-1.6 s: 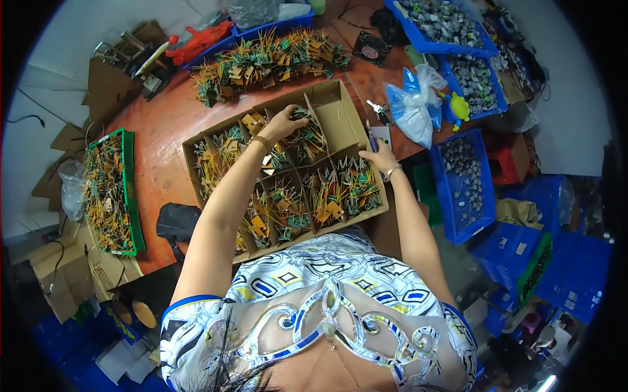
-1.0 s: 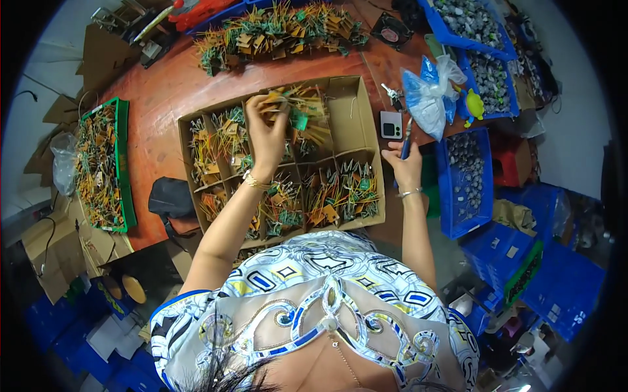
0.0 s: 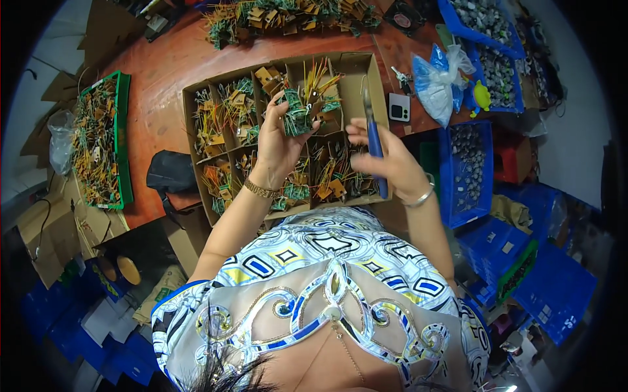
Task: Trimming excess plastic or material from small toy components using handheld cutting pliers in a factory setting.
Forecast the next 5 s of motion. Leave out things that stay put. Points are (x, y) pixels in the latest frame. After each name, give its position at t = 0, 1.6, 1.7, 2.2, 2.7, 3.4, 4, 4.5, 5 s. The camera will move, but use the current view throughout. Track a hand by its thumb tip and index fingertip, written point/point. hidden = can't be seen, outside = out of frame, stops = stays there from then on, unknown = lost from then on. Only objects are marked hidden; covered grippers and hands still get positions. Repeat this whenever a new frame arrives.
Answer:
blue-handled cutting pliers: (373, 132) (359, 130) (373, 112) (391, 111) (357, 116) (356, 117) (354, 113) (365, 92) (327, 105)
bundle of wired circuit boards: (302, 106) (306, 111) (309, 107) (290, 91) (314, 98) (314, 102) (316, 104) (314, 109) (322, 122)
left hand: (289, 103)/(289, 90) (293, 107)/(300, 105) (299, 111)/(304, 96) (293, 104)/(273, 78) (311, 123)/(290, 82) (309, 133)/(291, 94) (312, 129)/(291, 87) (309, 129)/(299, 81) (328, 121)/(318, 97)
right hand: (358, 155)/(354, 129) (370, 150)/(368, 126) (355, 135)/(362, 115) (356, 121)/(366, 119) (385, 137)/(383, 109) (384, 136)/(383, 115) (381, 128)/(377, 119) (375, 117)/(372, 101) (344, 112)/(343, 101)

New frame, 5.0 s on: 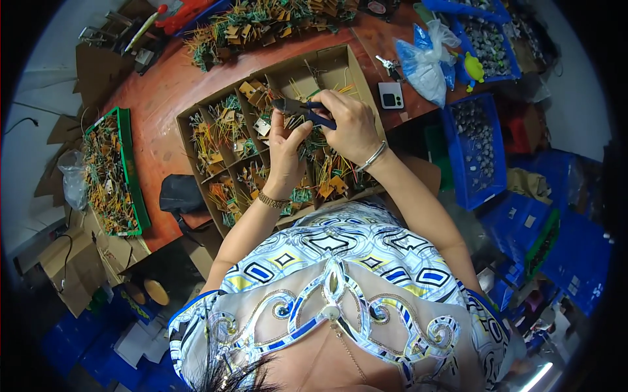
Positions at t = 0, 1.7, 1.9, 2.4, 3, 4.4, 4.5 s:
blue-handled cutting pliers: (306, 111) (398, 140) (390, 133) (368, 128) (360, 105) (350, 143) (341, 144)
bundle of wired circuit boards: (306, 127) (346, 30) stops
bundle of wired circuit boards: hidden (293, 114) (293, 114) (295, 108) (317, 124) (294, 110) (293, 109)
left hand: (311, 126)/(298, 104) (348, 36)/(352, 32) (307, 77)/(307, 61) (301, 117)/(297, 90) (325, 144)/(310, 106) (283, 111)/(275, 101) (283, 110)/(276, 97)
right hand: (325, 115)/(320, 104) (387, 144)/(388, 136) (377, 145)/(376, 132) (355, 137)/(353, 127) (331, 122)/(340, 103) (359, 152)/(357, 121) (357, 157)/(352, 128)

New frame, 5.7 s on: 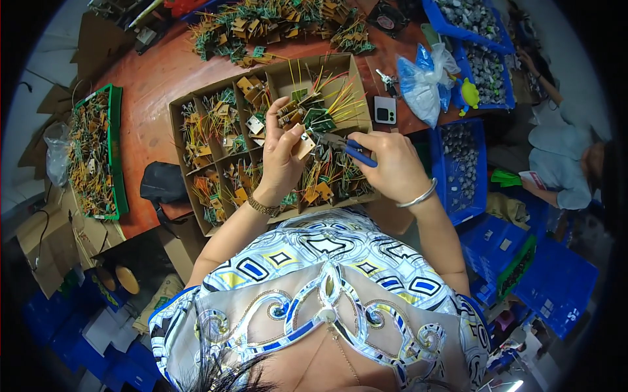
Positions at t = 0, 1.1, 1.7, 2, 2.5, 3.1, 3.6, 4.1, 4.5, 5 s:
blue-handled cutting pliers: (346, 147) (358, 126) (365, 149) (354, 138) (354, 126) (355, 123) (354, 123) stops
bundle of wired circuit boards: (307, 113) (294, 110) (310, 100) (316, 109) (320, 113) (327, 114) stops
left hand: (301, 128)/(291, 98) (274, 116)/(293, 98) (307, 120)/(289, 90) (322, 131)/(301, 95) (327, 134)/(308, 98) (328, 138)/(317, 100) (326, 141)/(316, 104) (318, 138)/(315, 102) (322, 136)/(311, 96) (323, 134)/(311, 94)
right hand: (362, 159)/(358, 137) (342, 130)/(350, 124) (372, 163)/(375, 132) (380, 157)/(374, 130) (382, 141)/(378, 126) (383, 135)/(379, 127) (378, 134)/(379, 130) (370, 134)/(374, 129) (367, 136)/(369, 129) (373, 133)/(368, 124)

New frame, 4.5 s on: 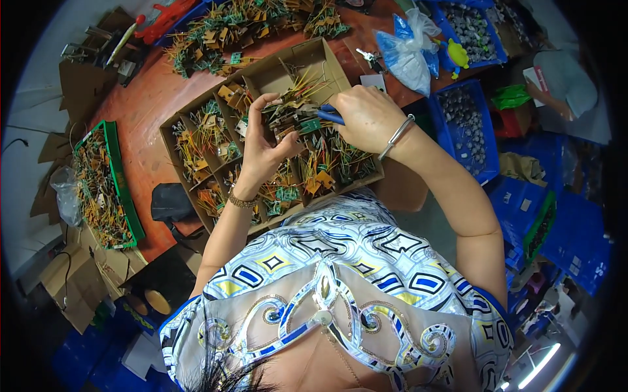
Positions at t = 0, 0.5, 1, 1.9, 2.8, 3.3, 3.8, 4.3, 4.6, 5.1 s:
blue-handled cutting pliers: (324, 114) (325, 112) (301, 101) (321, 106) (324, 125) (382, 137) (380, 161) (389, 176) (385, 160) (319, 122)
bundle of wired circuit boards: (292, 115) (296, 114) (302, 139) (241, 42) (308, 16) hidden hidden hidden hidden hidden
bundle of wired circuit boards: hidden hidden hidden hidden hidden (339, 137) (339, 137) (375, 142) (386, 163) (302, 134)
left hand: (299, 132)/(279, 95) (299, 130)/(279, 93) (310, 153)/(313, 133) (250, 48)/(243, 37) (301, 38)/(326, 25) (265, 79)/(268, 62) (341, 128)/(341, 115) (339, 130)/(345, 116) (336, 131)/(344, 111) (265, 102)/(277, 97)
right hand: (346, 122)/(348, 114) (351, 118)/(345, 109) (308, 112)/(308, 92) (332, 114)/(338, 104) (333, 135)/(336, 121) (377, 130)/(367, 126) (374, 157)/(372, 150) (391, 169)/(383, 163) (383, 159)/(375, 149) (304, 152)/(314, 127)

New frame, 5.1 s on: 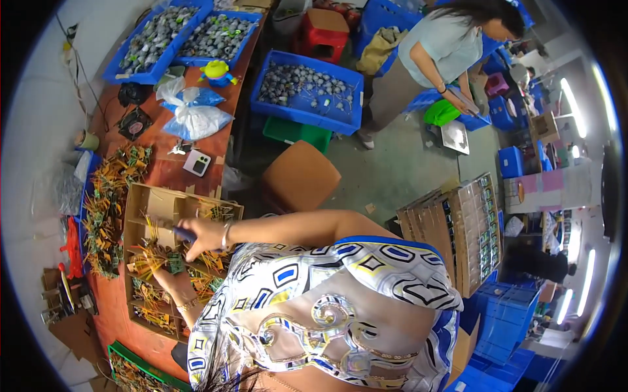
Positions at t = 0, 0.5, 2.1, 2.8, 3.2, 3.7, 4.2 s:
blue-handled cutting pliers: (181, 232) hidden (193, 226) (180, 231) stops
bundle of wired circuit boards: (159, 259) (151, 239) (93, 289) (87, 298) (91, 296) (92, 291) (87, 291)
left hand: (151, 254)/(156, 242) (162, 248)/(168, 233) (153, 247)/(145, 246) (152, 247)/(141, 252) (155, 247)/(140, 255) (150, 253)/(139, 255) (155, 254)/(137, 251)
right hand: (192, 260)/(184, 237) (199, 228)/(197, 222) (209, 222)/(190, 211) (202, 225)/(178, 210) (202, 225)/(181, 212) (194, 218)/(174, 211) (196, 232)/(180, 218)

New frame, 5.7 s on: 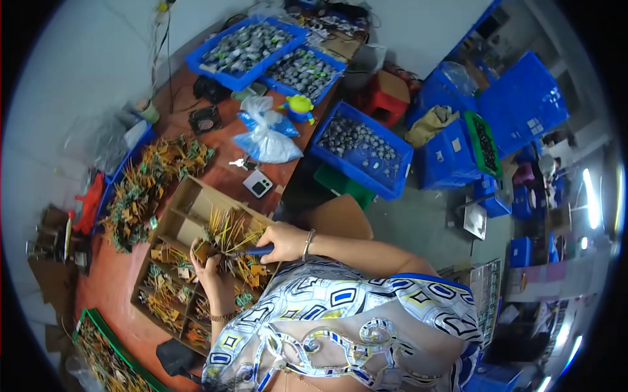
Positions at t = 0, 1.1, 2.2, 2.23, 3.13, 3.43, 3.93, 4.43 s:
blue-handled cutting pliers: (255, 251) (250, 241) (224, 200) (223, 201) (218, 241) (216, 245) (224, 245) (195, 239)
bundle of wired circuit boards: (218, 245) (211, 232) (178, 256) (179, 256) (194, 249) (194, 256) (197, 259) (203, 261)
left hand: (219, 256)/(199, 237) (222, 243)/(197, 235) (172, 264)/(167, 259) (172, 265)/(167, 258) (210, 260)/(178, 251) (214, 259)/(182, 258) (215, 265)/(186, 263) (196, 260)/(187, 248)
right hand: (267, 262)/(262, 251) (237, 243)/(239, 230) (225, 218)/(224, 210) (225, 218)/(222, 209) (244, 233)/(220, 218) (245, 238)/(220, 221) (246, 235)/(231, 230) (205, 247)/(202, 238)

